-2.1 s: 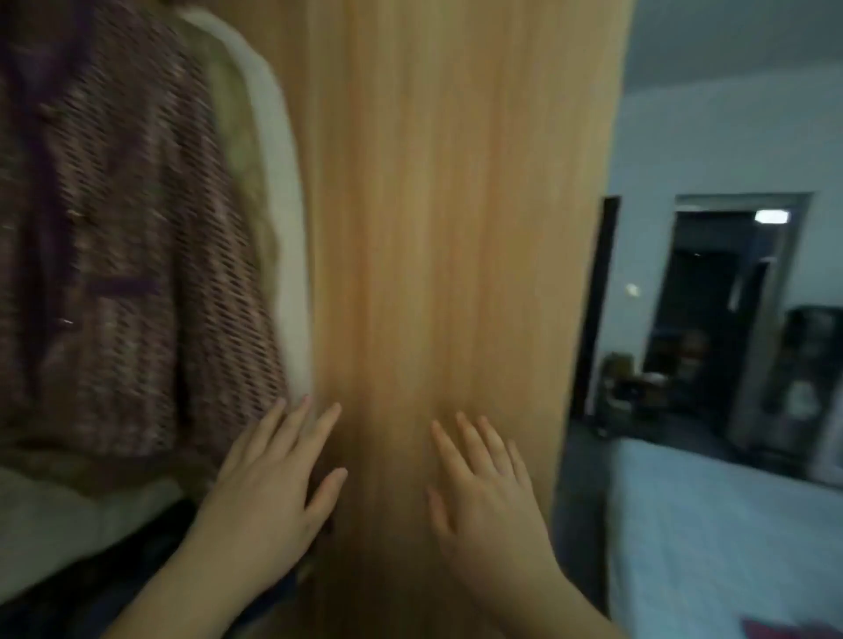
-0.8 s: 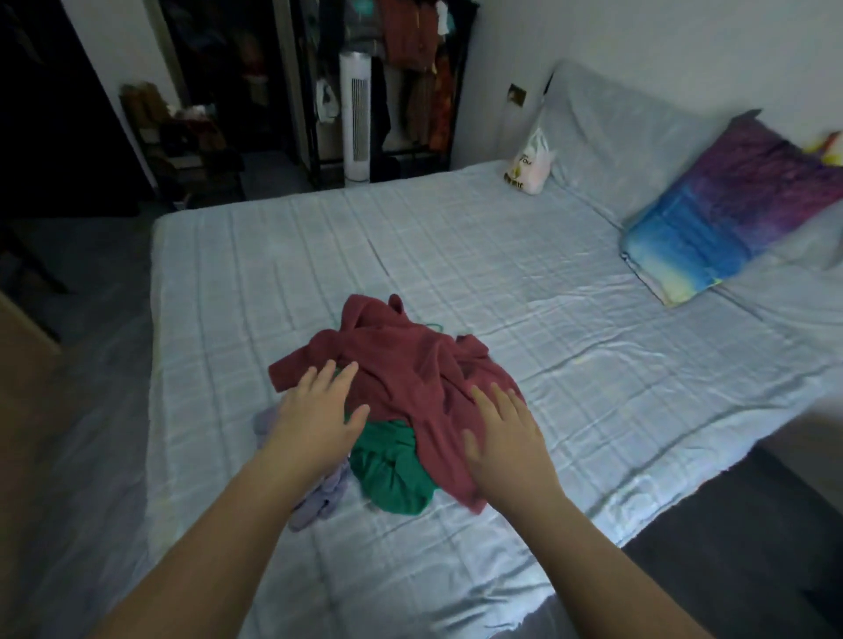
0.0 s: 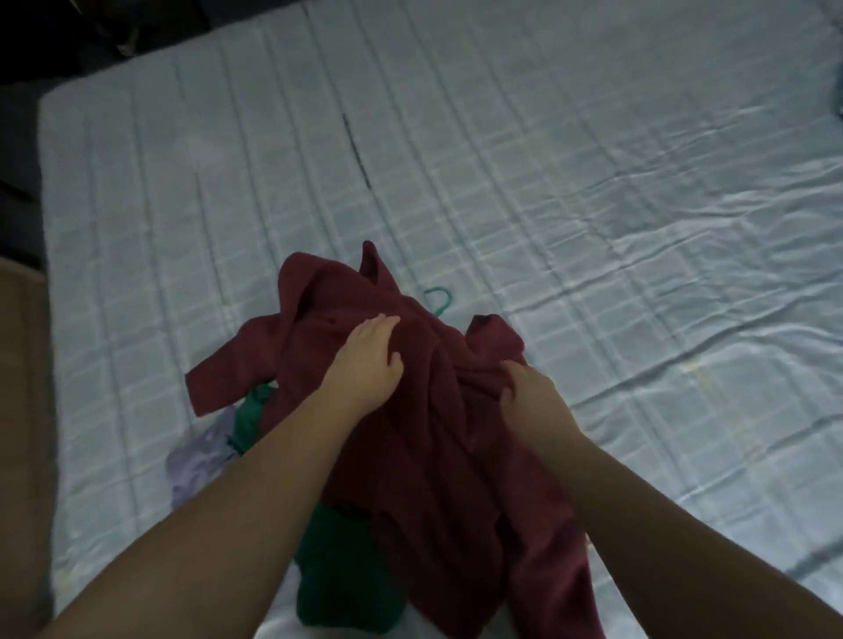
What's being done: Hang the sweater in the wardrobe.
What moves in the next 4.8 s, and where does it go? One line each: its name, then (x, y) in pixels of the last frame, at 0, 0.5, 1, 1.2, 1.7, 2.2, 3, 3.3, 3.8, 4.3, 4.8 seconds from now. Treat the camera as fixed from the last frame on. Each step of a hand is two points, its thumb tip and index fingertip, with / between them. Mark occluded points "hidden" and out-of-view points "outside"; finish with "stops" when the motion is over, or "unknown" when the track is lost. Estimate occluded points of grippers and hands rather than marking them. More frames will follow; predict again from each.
maroon sweater on a teal hanger: (428, 435) (420, 431) (403, 459) (411, 453) (467, 516) outside hidden hidden hidden hidden hidden
left hand: (395, 357)/(394, 318) (410, 344)/(424, 324) (374, 393)/(390, 370) (366, 397)/(392, 366) (389, 403)/(407, 325) unknown
right hand: (506, 389)/(498, 370) (443, 351)/(445, 336) (421, 363)/(434, 362) (424, 381)/(436, 382) (523, 425)/(535, 451) unknown

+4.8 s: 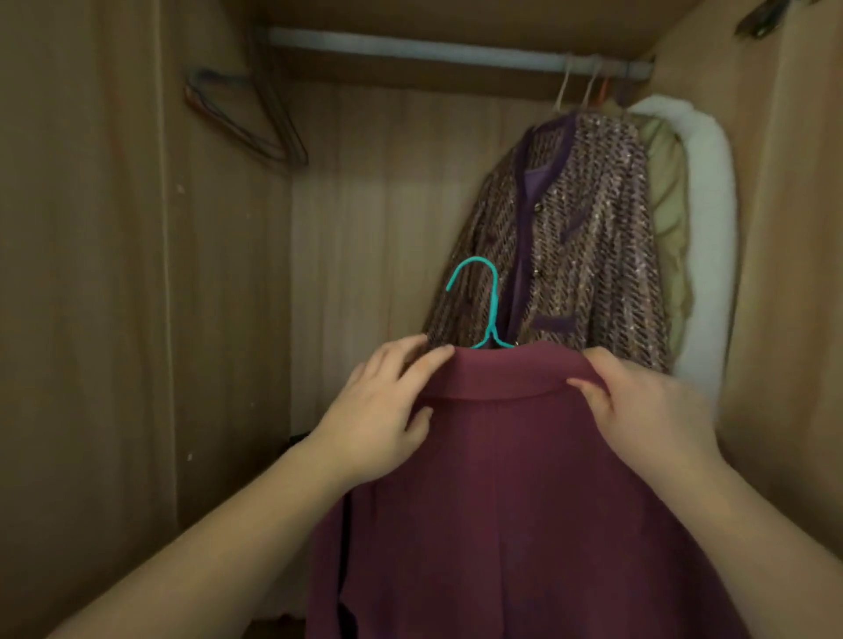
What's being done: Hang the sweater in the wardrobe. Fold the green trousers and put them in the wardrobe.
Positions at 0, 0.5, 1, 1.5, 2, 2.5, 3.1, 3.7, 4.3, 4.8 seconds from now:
maroon sweater on a teal hanger: (507, 507) (505, 304) (535, 219) (540, 222) (505, 238) (505, 238) hidden hidden hidden hidden
left hand: (427, 411)/(445, 346) (470, 272)/(475, 229) (502, 187)/(500, 153) (523, 199)/(522, 166) (540, 250)/(550, 214) outside unknown
right hand: (574, 385)/(593, 373) (556, 209)/(574, 206) (573, 103)/(594, 94) (567, 111)/(586, 91) (599, 259)/(608, 219) unknown

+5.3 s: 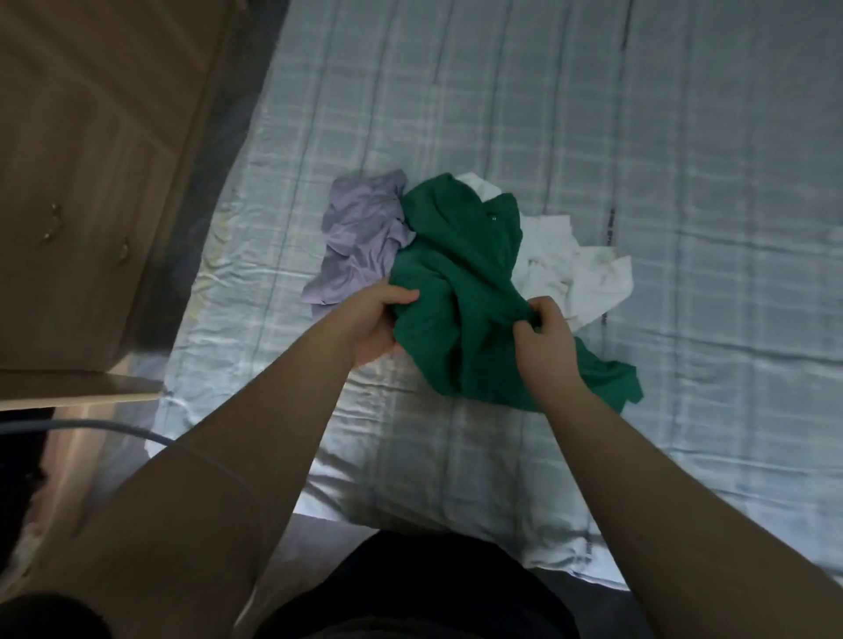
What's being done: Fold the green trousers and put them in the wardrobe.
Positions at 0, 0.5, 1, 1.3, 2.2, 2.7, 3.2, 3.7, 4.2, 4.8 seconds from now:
green trousers: (474, 303) (431, 276) (686, 373) hidden hidden outside outside outside outside outside
left hand: (419, 299)/(433, 284) (409, 95)/outside unknown
right hand: (523, 326)/(520, 320) (657, 363)/(647, 309) unknown

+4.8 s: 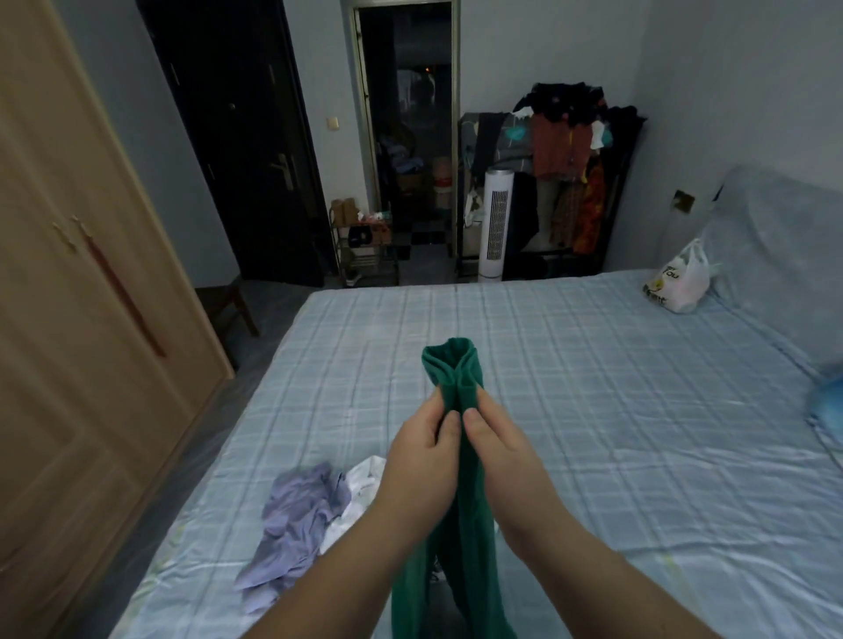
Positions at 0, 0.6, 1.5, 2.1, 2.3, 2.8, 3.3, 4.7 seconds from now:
green trousers: (461, 494) (444, 541) (441, 567) (561, 366) (586, 298) (595, 483) outside (553, 590)
left hand: (455, 412)/(477, 382) (431, 492)/(460, 427) (417, 470)/(423, 454) (549, 247)/(543, 238) (562, 216)/(563, 203) (558, 515)/(567, 496) outside (513, 519)/(512, 494)
right hand: (465, 410)/(446, 376) (460, 427)/(454, 407) (549, 476)/(518, 464) (642, 253)/(631, 246) (661, 215)/(650, 206) (671, 530)/(655, 514) outside (571, 520)/(565, 489)

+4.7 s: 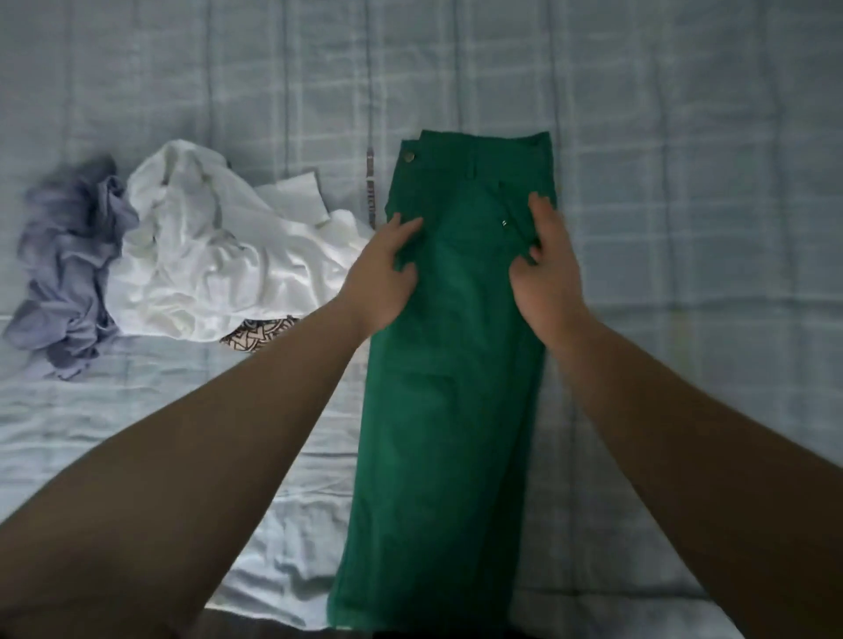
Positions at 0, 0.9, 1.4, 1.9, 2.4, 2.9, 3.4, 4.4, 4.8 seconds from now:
green trousers: (450, 375) (443, 425) (424, 483) (444, 440) (431, 488) (426, 500) (429, 512) (409, 564) (393, 604)
left hand: (404, 268)/(414, 219) (353, 624)/(347, 609) (344, 631)/(361, 618) (384, 627)/(377, 622) outside outside outside outside outside
right hand: (520, 266)/(528, 206) (443, 630)/(463, 599) outside outside outside outside outside outside outside

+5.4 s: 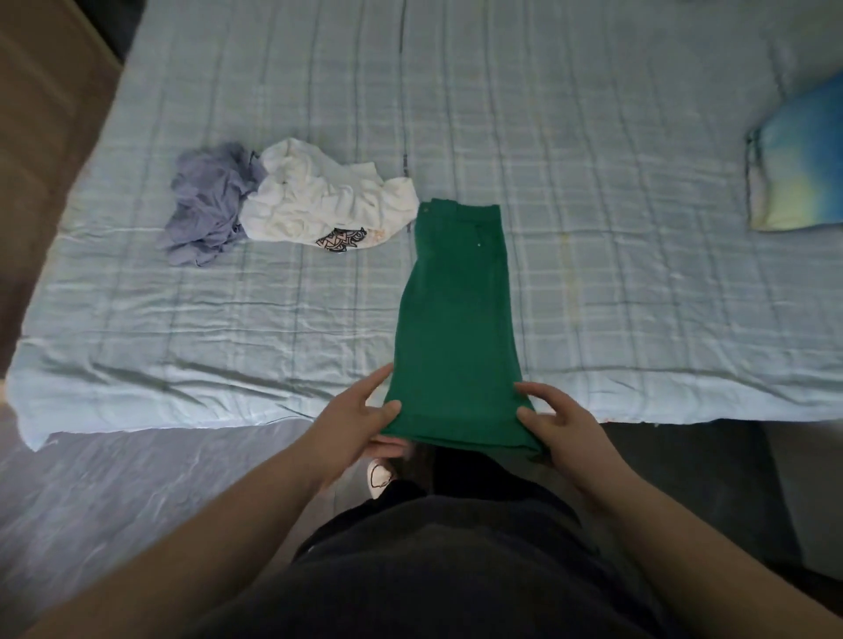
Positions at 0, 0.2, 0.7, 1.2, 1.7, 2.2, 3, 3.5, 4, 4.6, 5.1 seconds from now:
green trousers: (457, 329) (460, 301) (475, 219) (457, 252) (455, 265) (455, 266) (461, 312) (462, 286) (460, 288) (365, 258) outside
left hand: (403, 403)/(404, 374) (397, 343)/(410, 358) (421, 158)/(435, 181) (432, 206)/(426, 194) (445, 250)/(439, 229) (431, 334)/(439, 300) (423, 362)/(442, 349) (428, 239)/(411, 240) (432, 270)/(416, 290) (308, 259)/(317, 268) outside
right hand: (517, 409)/(511, 391) (541, 349)/(526, 358) (532, 181)/(519, 178) (490, 210)/(491, 203) (466, 242)/(469, 222) (474, 342)/(476, 313) (507, 364)/(488, 351) (500, 254)/(499, 256) (492, 283)/(501, 287) (410, 245)/(400, 236) outside

